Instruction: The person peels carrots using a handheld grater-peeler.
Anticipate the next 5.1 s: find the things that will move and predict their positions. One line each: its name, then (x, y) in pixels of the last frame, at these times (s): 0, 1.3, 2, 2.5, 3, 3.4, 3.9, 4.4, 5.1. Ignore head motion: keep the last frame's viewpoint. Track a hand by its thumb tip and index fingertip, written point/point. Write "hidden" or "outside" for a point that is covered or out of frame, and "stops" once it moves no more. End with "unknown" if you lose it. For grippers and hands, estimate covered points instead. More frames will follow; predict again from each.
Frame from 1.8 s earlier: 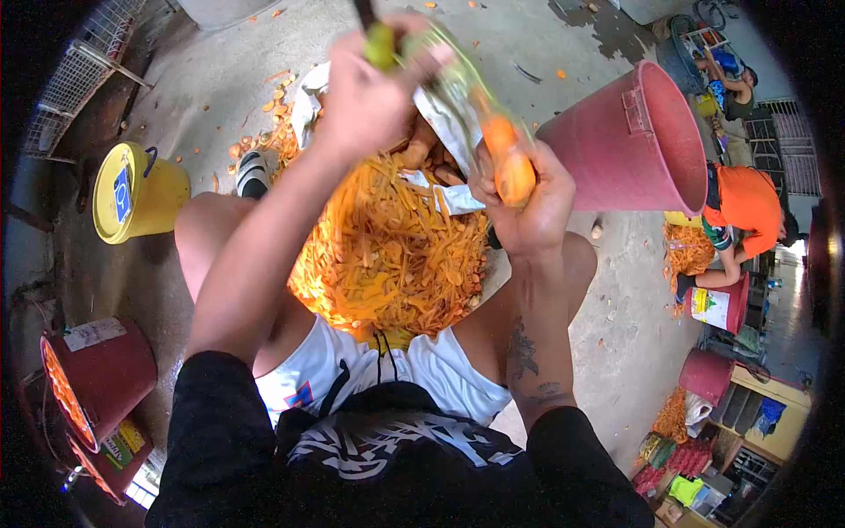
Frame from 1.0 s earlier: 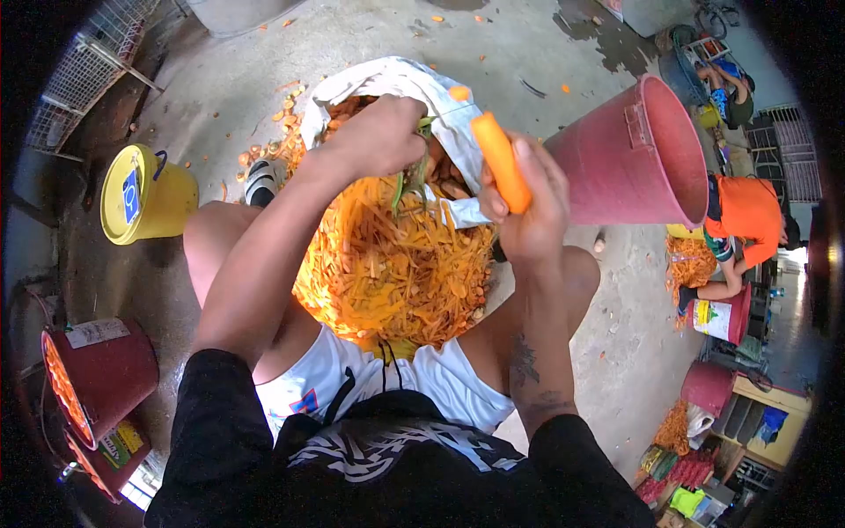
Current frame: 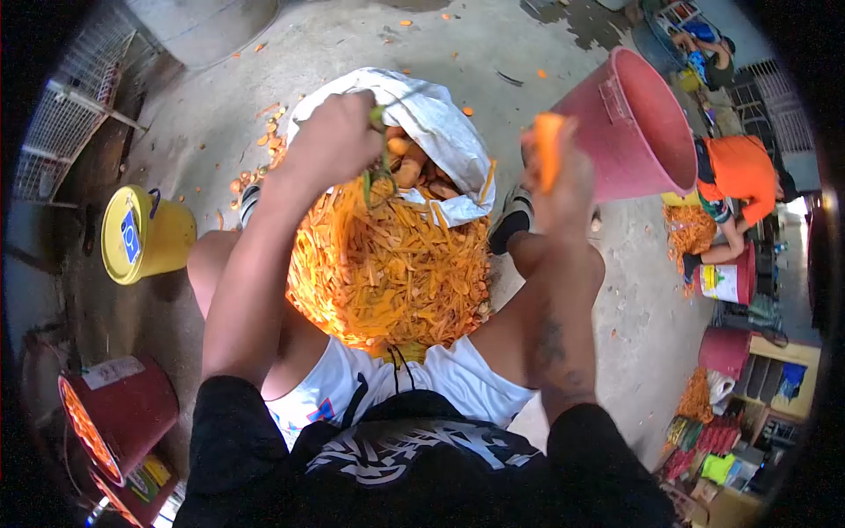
green grater-peeler: (378, 169) (326, 136) (405, 157) (386, 78) (430, 113) (457, 140) (387, 80) (426, 107) (399, 89)
green-handled knife: (387, 108) (324, 80) (398, 107) (317, 47) (363, 70) (395, 92) (303, 49) (355, 79) (333, 66)
short split carrot: hidden (483, 81) (501, 135) (479, 159) (478, 155) (489, 156) (480, 164) (477, 155) (483, 155)
left hand: (366, 131)/(363, 116) (315, 100)/(313, 93) (392, 136)/(392, 126) (370, 59)/(365, 65) (416, 86)/(406, 82) (439, 100)/(431, 94) (358, 52)/(356, 57) (411, 89)/(400, 87) (385, 75)/(379, 75)
right hand: (560, 125)/(530, 132) (507, 79)/(487, 74) (523, 112)/(497, 104) (499, 133)/(467, 127) (497, 131)/(470, 126) (503, 132)/(472, 120) (501, 135)/(465, 123) (497, 135)/(463, 130) (497, 134)/(470, 132)

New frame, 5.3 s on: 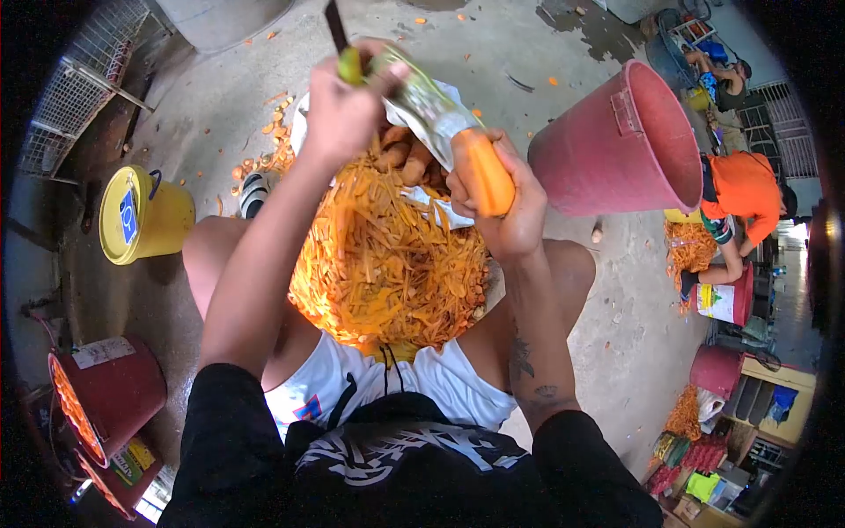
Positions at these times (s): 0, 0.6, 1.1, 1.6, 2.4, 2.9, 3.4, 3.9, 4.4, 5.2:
green grater-peeler: (417, 95) (458, 131) (421, 94) (413, 96) (427, 185) (434, 206) (452, 217) (431, 199) (453, 224) (431, 213)
green-handled knife: (345, 50) (398, 100) (342, 48) (367, 67) (445, 121) (467, 159) (482, 177) (456, 138) (485, 179) (453, 154)
short split carrot: (485, 172) (496, 157) (488, 167) (501, 149) (522, 158) (498, 168) (494, 156) (485, 158) (492, 154) (477, 140)
left hand: (405, 69)/(399, 72) (452, 111)/(442, 100) (405, 66)/(399, 69) (390, 69)/(387, 67) (421, 143)/(415, 131) (435, 167)/(433, 146) (449, 184)/(446, 164) (428, 158)/(424, 143) (452, 189)/(444, 167) (443, 166)/(427, 160)
right hand: (512, 144)/(471, 141) (516, 135)/(475, 130) (506, 143)/(477, 131) (527, 134)/(496, 119) (545, 143)/(523, 144) (515, 153)/(495, 152) (516, 148)/(497, 137) (513, 141)/(495, 135) (516, 142)/(499, 132) (503, 135)/(493, 127)

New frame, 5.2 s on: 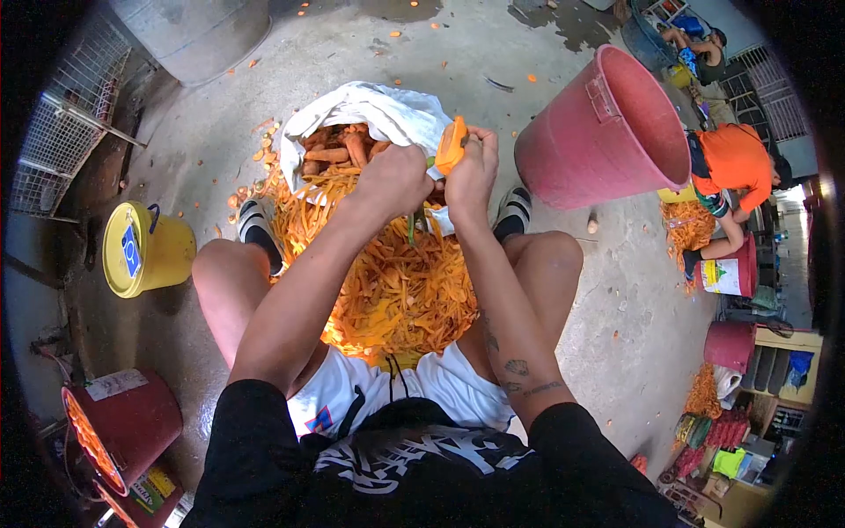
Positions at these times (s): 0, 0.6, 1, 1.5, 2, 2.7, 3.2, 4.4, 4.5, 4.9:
green grater-peeler: (416, 222) (393, 212) (367, 202) (382, 214) (305, 115) (260, 113) (338, 84) (363, 94) (367, 95) (392, 114)
green-handled knife: (430, 162) (414, 164) (393, 142) (406, 153) (288, 74) (252, 78) (263, 64) (283, 74) (294, 77) (315, 87)
short split carrot: (452, 147) (441, 159) (445, 167) (452, 168) hidden hidden hidden hidden hidden hidden
large thick carrot: hidden hidden hidden hidden (372, 169) (343, 154) (383, 134) (458, 151) (458, 145) (460, 144)
left hand: (422, 175)/(406, 172) (402, 172)/(397, 157) (373, 157)/(357, 147) (394, 168)/(378, 157) (286, 95)/(286, 91) (241, 99)/(242, 90) (306, 69)/(305, 76) (340, 68)/(339, 78) (349, 75)/(348, 84) (372, 88)/(364, 99)
right hand: (476, 138)/(466, 131) (421, 155)/(428, 186) (411, 181)/(422, 185) (417, 187)/(432, 183) (471, 95)/(461, 98) (367, 172)/(360, 152) (427, 100)/(404, 109) (467, 127)/(430, 131) stops

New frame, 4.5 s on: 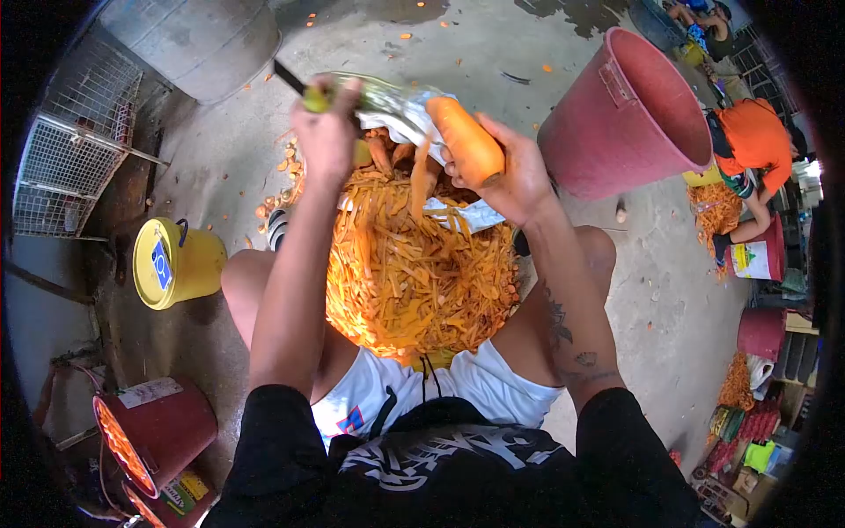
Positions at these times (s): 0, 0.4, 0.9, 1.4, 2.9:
green grater-peeler: (378, 99) (403, 115) (360, 99) (365, 101) (358, 103)
green-handled knife: (304, 88) (325, 96) (288, 89) (283, 101) (287, 95)
large thick carrot: (466, 140) (467, 139) (454, 160) (456, 153) (450, 161)
left hand: (357, 82)/(358, 90) (380, 92)/(374, 103) (344, 83)/(341, 92) stops
right hand: (481, 117)/(447, 123) (479, 117)/(444, 124) (473, 127)/(438, 138) stops

